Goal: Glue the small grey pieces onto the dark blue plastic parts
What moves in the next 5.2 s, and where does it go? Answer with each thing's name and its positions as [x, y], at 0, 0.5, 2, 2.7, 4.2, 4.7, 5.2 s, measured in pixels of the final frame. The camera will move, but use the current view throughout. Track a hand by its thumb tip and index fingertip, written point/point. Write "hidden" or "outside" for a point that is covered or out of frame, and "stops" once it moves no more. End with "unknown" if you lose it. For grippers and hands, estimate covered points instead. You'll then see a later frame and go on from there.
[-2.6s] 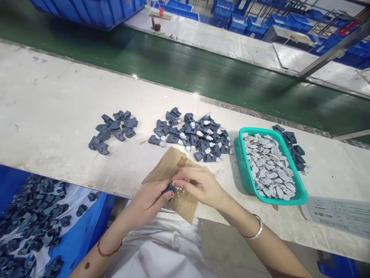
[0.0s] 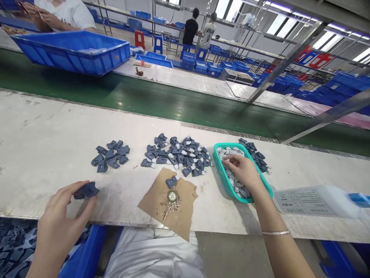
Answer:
dark blue plastic part: [90, 189] [135, 194] [149, 198] [152, 200] [157, 200] [156, 207] [152, 208]
small grey piece: hidden [203, 170] [174, 181] [175, 193] [173, 193] [158, 199] [157, 201]
left hand: [98, 194]/[93, 184] [141, 197]/[144, 193] [154, 202]/[151, 192] [156, 206]/[154, 194] [159, 204]/[166, 203] [153, 207]/[159, 218] [152, 203]/[158, 217]
right hand: [224, 160]/[223, 160] [202, 168]/[199, 171] [173, 180]/[171, 177] [177, 194]/[173, 190] [175, 191]/[175, 189] [160, 197]/[157, 195] [157, 201]/[155, 200]

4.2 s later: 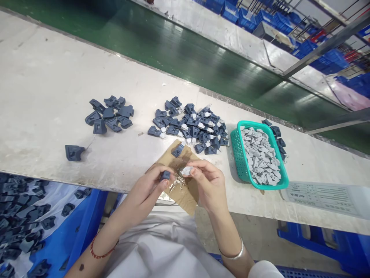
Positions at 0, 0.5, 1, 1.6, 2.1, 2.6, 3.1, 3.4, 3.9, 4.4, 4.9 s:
dark blue plastic part: [165, 175] [164, 182] [160, 184] [158, 178] [140, 151] [135, 141] stops
dark blue plastic part: [74, 153] [74, 153] [74, 153] [74, 153] [74, 153] [76, 151] [94, 160] [145, 176] [145, 174] [150, 173] [164, 175]
small grey piece: [186, 171] [169, 176] [166, 177] [165, 176] [149, 145] hidden hidden hidden hidden hidden hidden
small grey piece: hidden hidden hidden hidden hidden hidden [253, 158] [222, 162] [193, 171] [196, 170] [186, 171]
left hand: [168, 180]/[175, 179] [160, 182]/[166, 192] [161, 179]/[166, 193] [163, 178]/[159, 190] [148, 155]/[148, 142] [101, 149]/[90, 132] [100, 161]/[90, 161] [147, 174]/[146, 165] [151, 174]/[148, 166] [158, 178]/[158, 169] [168, 181]/[169, 171]
right hand: [189, 168]/[187, 166] [172, 174]/[168, 171] [168, 177]/[165, 176] [165, 173]/[169, 178] [241, 154]/[234, 150] [251, 158]/[249, 163] [249, 156]/[255, 156] [224, 163]/[218, 158] [194, 172]/[189, 166] [197, 167]/[196, 170] [187, 169]/[187, 173]

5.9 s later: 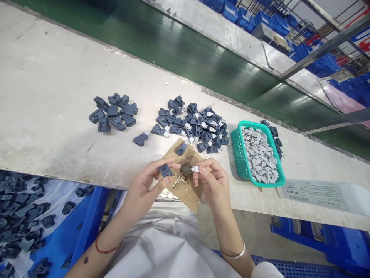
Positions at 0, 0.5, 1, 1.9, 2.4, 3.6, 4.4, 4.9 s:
dark blue plastic part: [181, 148] [181, 148] [181, 148] [179, 148] [179, 148] [175, 141] stops
dark blue plastic part: [140, 139] [140, 139] [140, 139] [140, 139] [149, 146] [157, 146] stops
dark blue plastic part: [165, 171] [167, 173] [167, 173] [173, 154] hidden hidden hidden hidden
pile of dark blue plastic parts: [113, 113] [113, 113] [113, 113] [113, 113] [113, 113] [108, 137] [98, 146] [97, 144]
small grey piece: [195, 168] [183, 171] [179, 172] [181, 149] hidden hidden hidden hidden
small grey piece: hidden hidden hidden hidden hidden hidden [233, 160] [200, 167]
left hand: [171, 176]/[174, 161] [171, 175]/[170, 170] [171, 178]/[170, 170] [160, 164]/[158, 150] [151, 152]/[154, 141] [122, 145]/[123, 131] [110, 160]/[121, 153] [115, 172]/[125, 171]
right hand: [199, 166]/[197, 167] [188, 168]/[187, 173] [182, 167]/[181, 175] [182, 145]/[182, 149] [183, 153]/[179, 143] [256, 151]/[250, 147] [235, 161]/[229, 155] [202, 163]/[201, 170]

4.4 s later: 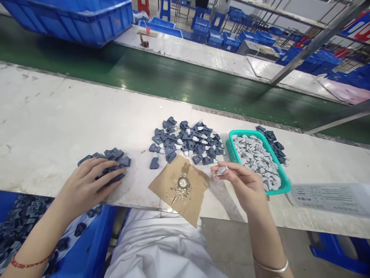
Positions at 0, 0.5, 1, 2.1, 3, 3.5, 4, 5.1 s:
dark blue plastic part: hidden [123, 180] [154, 195] [164, 191] [164, 192] [164, 188] [156, 148] hidden
small grey piece: [221, 170] [194, 179] [181, 181] [177, 185] [171, 188] [171, 185] hidden hidden
left hand: [115, 179]/[124, 172] [118, 190]/[126, 188] [160, 195]/[159, 194] [170, 193]/[168, 189] [169, 194]/[171, 186] [167, 191]/[169, 189] [157, 158]/[156, 146] [139, 174]/[139, 165]
right hand: [223, 170]/[218, 165] [195, 175]/[197, 182] [183, 180]/[184, 187] [179, 177]/[186, 188] [171, 179]/[177, 192] [170, 178]/[176, 190] [240, 161]/[235, 158] [244, 160]/[247, 158]

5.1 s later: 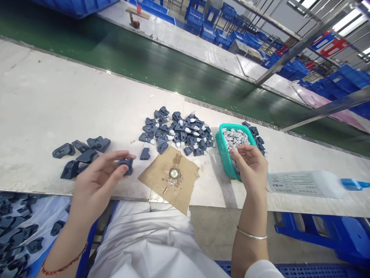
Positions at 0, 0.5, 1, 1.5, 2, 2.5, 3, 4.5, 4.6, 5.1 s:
dark blue plastic part: [125, 165] [149, 179] [146, 177] [150, 175] [157, 180] [153, 179] [153, 181] hidden hidden hidden
dark blue plastic part: hidden [99, 161] [99, 161] [99, 161] [99, 161] [99, 161] [99, 161] hidden [104, 159] [126, 175]
small grey piece: [234, 151] [189, 167] [171, 171] [176, 170] [170, 172] [166, 175] [161, 177] hidden hidden hidden
left hand: [128, 163]/[128, 154] [154, 181]/[150, 172] [147, 177]/[151, 168] [151, 177]/[155, 175] [159, 182]/[160, 175] [156, 182]/[163, 177] [155, 183]/[161, 186] unknown
right hand: [232, 151]/[235, 149] [190, 167]/[192, 168] [173, 171]/[173, 178] [177, 167]/[177, 170] [174, 168]/[171, 170] [170, 169]/[167, 171] [164, 174]/[160, 175] [215, 145]/[212, 141] [230, 149]/[226, 145] [237, 154]/[236, 153]

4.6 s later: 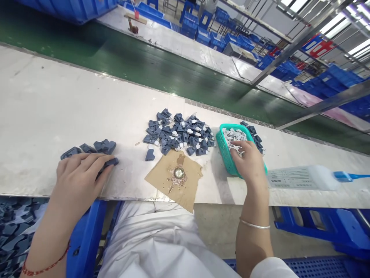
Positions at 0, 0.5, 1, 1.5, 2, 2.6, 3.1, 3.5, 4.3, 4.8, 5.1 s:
dark blue plastic part: [111, 161] [134, 176] [157, 177] [163, 177] [161, 175] [160, 176] [161, 180] [161, 179] [163, 183] [160, 185] [160, 184]
small grey piece: hidden hidden [219, 156] [189, 167] [176, 172] [182, 168] [187, 169] [177, 175] [171, 179] [168, 182] [169, 181]
left hand: [111, 167]/[116, 159] [137, 175]/[138, 167] [157, 179]/[157, 174] [166, 179]/[166, 170] [162, 179]/[160, 173] [162, 175]/[166, 170] [167, 180]/[174, 172] [164, 180]/[169, 182] [167, 183]/[169, 191] [165, 183]/[161, 197] [165, 182]/[162, 195]
right hand: [231, 148]/[227, 144] [237, 153]/[236, 152] [220, 158]/[215, 151] [191, 164]/[190, 166] [179, 173]/[178, 176] [185, 166]/[184, 167] [190, 165]/[187, 166] [181, 171]/[177, 172] [174, 177]/[170, 178] [169, 181]/[168, 182] [168, 174]/[175, 187]

